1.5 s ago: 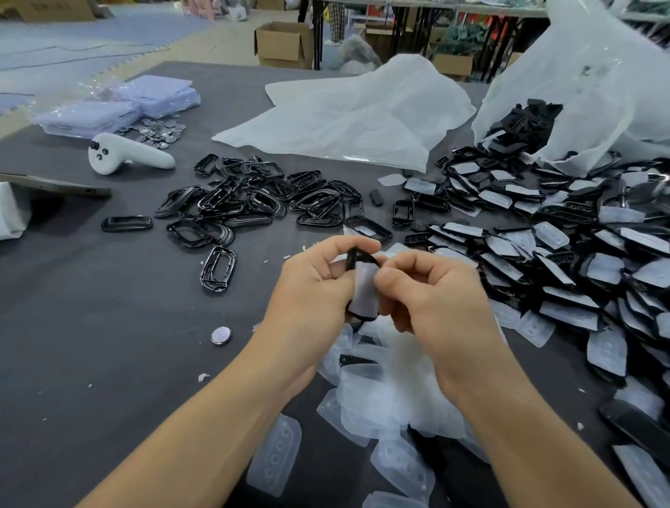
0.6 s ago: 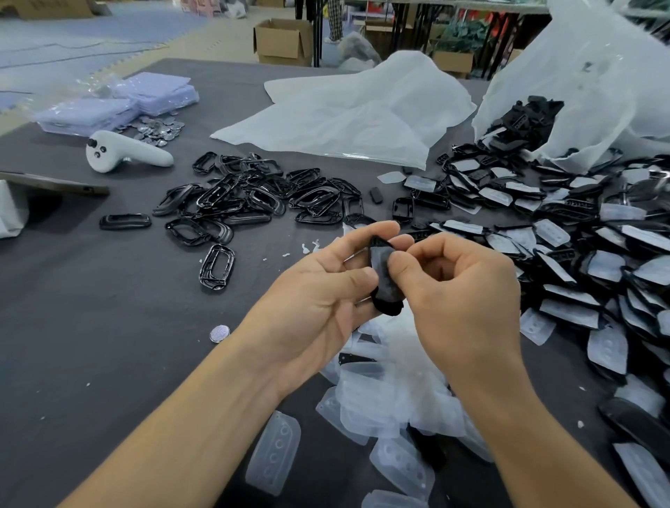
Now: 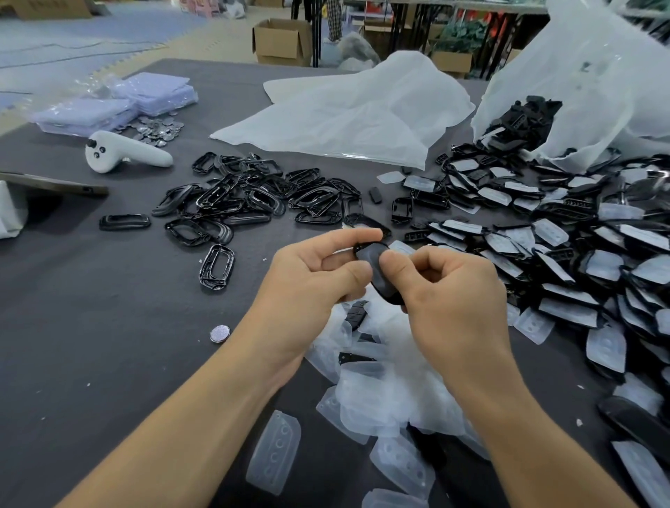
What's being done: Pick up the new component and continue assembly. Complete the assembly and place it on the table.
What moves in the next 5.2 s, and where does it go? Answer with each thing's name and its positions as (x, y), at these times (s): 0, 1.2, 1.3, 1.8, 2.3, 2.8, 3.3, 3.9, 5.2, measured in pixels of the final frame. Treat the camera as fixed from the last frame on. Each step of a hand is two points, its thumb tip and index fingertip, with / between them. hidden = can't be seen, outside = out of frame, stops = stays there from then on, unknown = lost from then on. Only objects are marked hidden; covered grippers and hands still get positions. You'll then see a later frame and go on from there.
black key fob shell: (381, 272) (374, 266) (375, 265) (380, 273) (369, 275) (372, 275) (371, 274) (425, 274) hidden
glossy black key fob frame: (217, 268) (217, 268) (217, 268) (217, 268) (217, 268) (217, 268) (217, 268) (226, 254) (320, 257)
small black button insert: (357, 313) (357, 313) (357, 313) (357, 313) (357, 313) (357, 313) (357, 313) (357, 313) (365, 269)
left hand: (367, 272)/(380, 237) (345, 263)/(351, 253) (346, 262)/(355, 252) (353, 266)/(364, 259) (351, 250)/(363, 239) (351, 249)/(361, 248) (351, 271)/(370, 268) (236, 250)/(222, 249) (331, 250)/(335, 236)
right hand: (385, 246)/(382, 266) (388, 267)/(379, 259) (393, 265)/(381, 256) (372, 266)/(381, 265) (389, 266)/(366, 263) (387, 280)/(370, 260) (371, 299)/(363, 252) (396, 271)/(396, 241) (378, 269)/(375, 265)

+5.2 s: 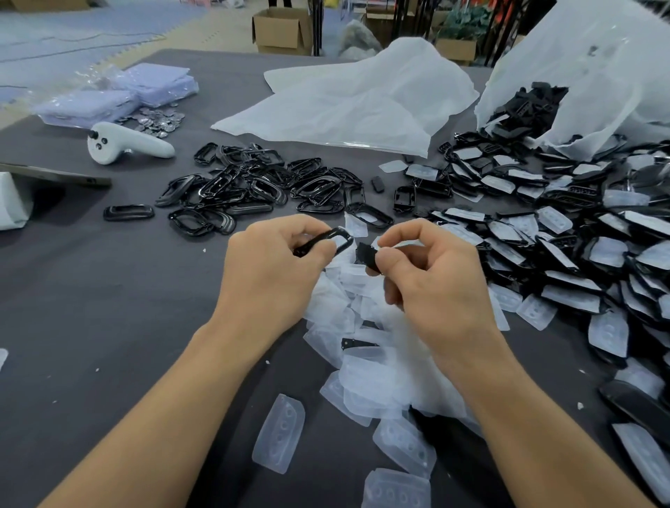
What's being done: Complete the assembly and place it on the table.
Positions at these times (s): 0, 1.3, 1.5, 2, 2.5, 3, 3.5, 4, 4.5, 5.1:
glossy black key fob frame: (322, 243) (339, 243) (339, 248) (350, 251) (360, 251) (363, 259) (363, 260) (361, 260) (352, 248) (364, 259)
small black button insert: (367, 256) (383, 256) (381, 247) (386, 244) (380, 238) (388, 250) (374, 252) (371, 256) (357, 262) (366, 272)
left hand: (334, 238)/(338, 223) (332, 244)/(314, 217) (343, 255)/(334, 201) (350, 241)/(353, 243) (359, 251)/(365, 233) (366, 252)/(371, 245) (368, 250)/(368, 240) (368, 249)/(373, 233) (357, 227)/(356, 220) (358, 253)/(368, 238)
right hand: (380, 256)/(377, 252) (392, 256)/(384, 236) (387, 254)/(388, 233) (396, 246)/(396, 230) (385, 255)/(382, 227) (391, 254)/(382, 233) (376, 258)/(367, 247) (369, 264)/(366, 244) (358, 270)/(350, 251) (368, 253)/(367, 267)

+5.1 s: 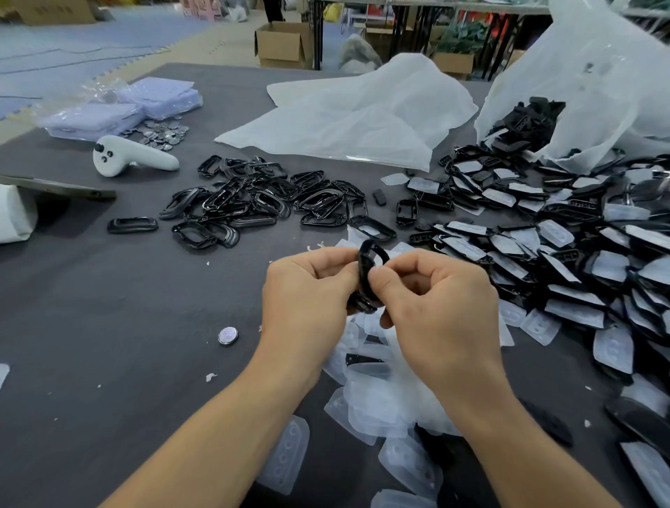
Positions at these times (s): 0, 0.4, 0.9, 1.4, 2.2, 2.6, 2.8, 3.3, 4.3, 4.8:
glossy black key fob frame: (371, 275) (385, 275) (382, 271) (379, 280) (305, 253) (316, 259) (320, 261) (342, 268) (364, 292) (351, 283)
small black button insert: (372, 287) (385, 273) (384, 269) (379, 278) (308, 253) (317, 257) (321, 259) (343, 266) (365, 290) (352, 282)
translucent button cover: hidden hidden hidden hidden hidden (358, 299) (361, 299) (382, 259) (392, 268) (388, 268)
left hand: (362, 267)/(373, 253) (376, 281)/(389, 264) (377, 275)/(379, 257) (369, 272)/(389, 260) (306, 243)/(314, 248) (318, 256)/(333, 249) (322, 257)/(335, 254) (348, 270)/(370, 240) (372, 293)/(388, 264) (352, 286)/(369, 261)
right hand: (373, 268)/(372, 282) (395, 255)/(397, 271) (389, 256)/(401, 267) (387, 260)/(383, 280) (355, 314)/(348, 289) (357, 306)/(357, 276) (369, 287)/(363, 294) (397, 249)/(381, 270) (398, 284)/(400, 253) (398, 253)/(396, 254)

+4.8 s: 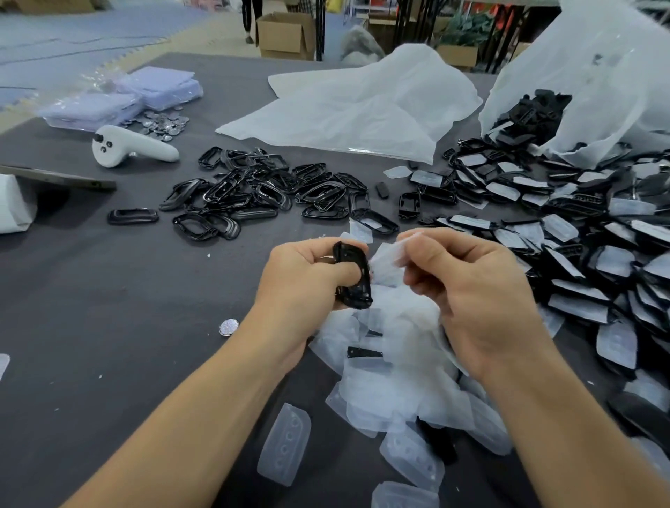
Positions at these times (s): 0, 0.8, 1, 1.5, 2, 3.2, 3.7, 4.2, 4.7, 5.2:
glossy black key fob frame: (352, 275) (371, 280) (378, 283) (380, 284) (365, 267) (378, 271) (378, 272) (381, 272) (381, 274) (398, 279)
translucent button cover: (389, 260) (370, 288) (379, 283) (379, 282) (364, 263) (376, 270) (374, 270) (377, 272) (379, 274) (390, 279)
left hand: (353, 278)/(370, 253) (366, 287)/(394, 268) (363, 293)/(398, 268) (372, 299)/(402, 276) (357, 279)/(377, 253) (355, 266)/(369, 273) (351, 287)/(379, 275) (349, 271)/(363, 274) (348, 275)/(365, 274) (356, 293)/(393, 276)
right hand: (401, 244)/(399, 246) (368, 272)/(369, 270) (375, 267)/(382, 265) (374, 267)/(393, 266) (369, 268)/(382, 275) (387, 260)/(391, 263) (384, 265)/(387, 263) (390, 266)/(384, 258) (400, 265)/(382, 258) (391, 262)/(389, 264)

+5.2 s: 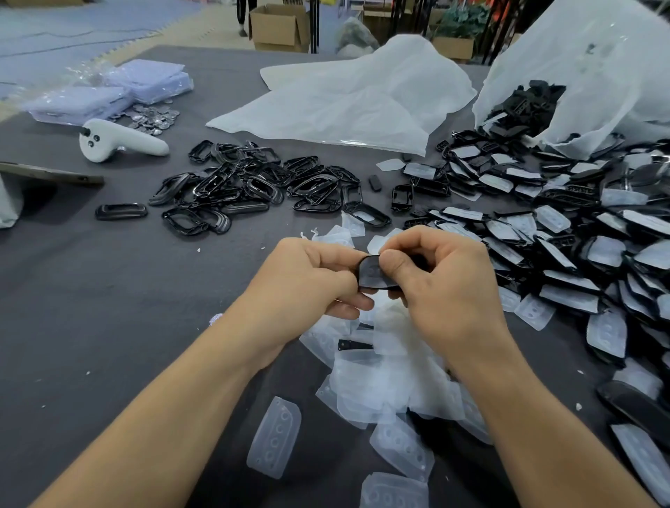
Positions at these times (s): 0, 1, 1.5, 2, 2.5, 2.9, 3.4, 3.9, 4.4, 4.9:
glossy black key fob frame: (389, 271) (376, 264) (383, 261) (369, 251) (382, 253) (379, 252) (374, 250) (378, 255) stops
translucent button cover: (381, 271) (372, 264) (379, 260) hidden hidden hidden (363, 248) (370, 253) (371, 257) (372, 258)
left hand: (347, 286)/(384, 268) (340, 272)/(359, 248) (362, 269)/(368, 225) (355, 259)/(366, 244) (356, 263)/(357, 253) (362, 266)/(362, 257) (340, 245)/(354, 247) (346, 261)/(361, 246) (350, 263)/(357, 265) (351, 266)/(359, 266)
right hand: (382, 254)/(380, 256) (385, 277)/(370, 248) (389, 257)/(380, 246) (379, 254)/(375, 245) (387, 255)/(382, 248) (386, 252)/(383, 247) (398, 265)/(370, 245) (383, 250)/(383, 235) (379, 256)/(381, 245) (377, 258)/(382, 248)

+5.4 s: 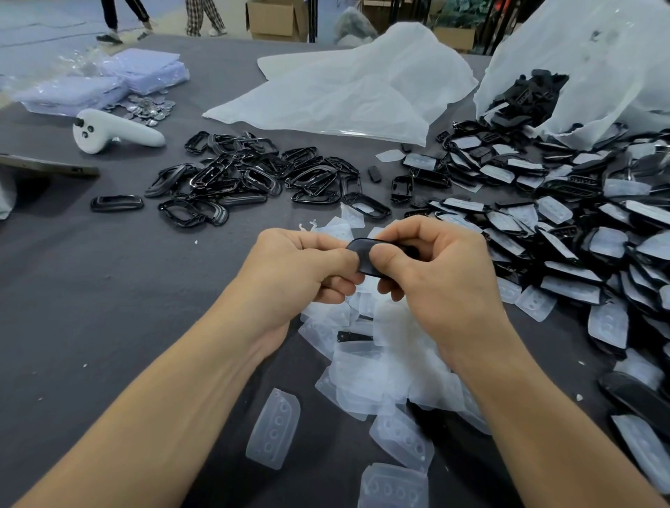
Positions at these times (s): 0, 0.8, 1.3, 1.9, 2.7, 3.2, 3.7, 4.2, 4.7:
glossy black key fob frame: (381, 258) (384, 256) (391, 253) (392, 259) (381, 249) (384, 255) (388, 255) (397, 260) (390, 273)
translucent button cover: (374, 257) (380, 255) (384, 252) (387, 257) hidden hidden hidden hidden (390, 276)
left hand: (351, 265)/(358, 267) (351, 268)/(361, 272) (366, 281)/(372, 265) (359, 272)/(368, 262) (367, 261)/(371, 257) (364, 268)/(365, 256) (363, 268)/(370, 257) (360, 271)/(374, 257) (363, 271)/(367, 265)
right hand: (371, 250)/(375, 245) (372, 258)/(368, 245) (380, 253)/(379, 240) (382, 265)/(358, 240) (377, 248)/(379, 242) (374, 258)/(375, 245) (378, 251)/(374, 248) (376, 252)/(393, 226) (369, 256)/(368, 239)

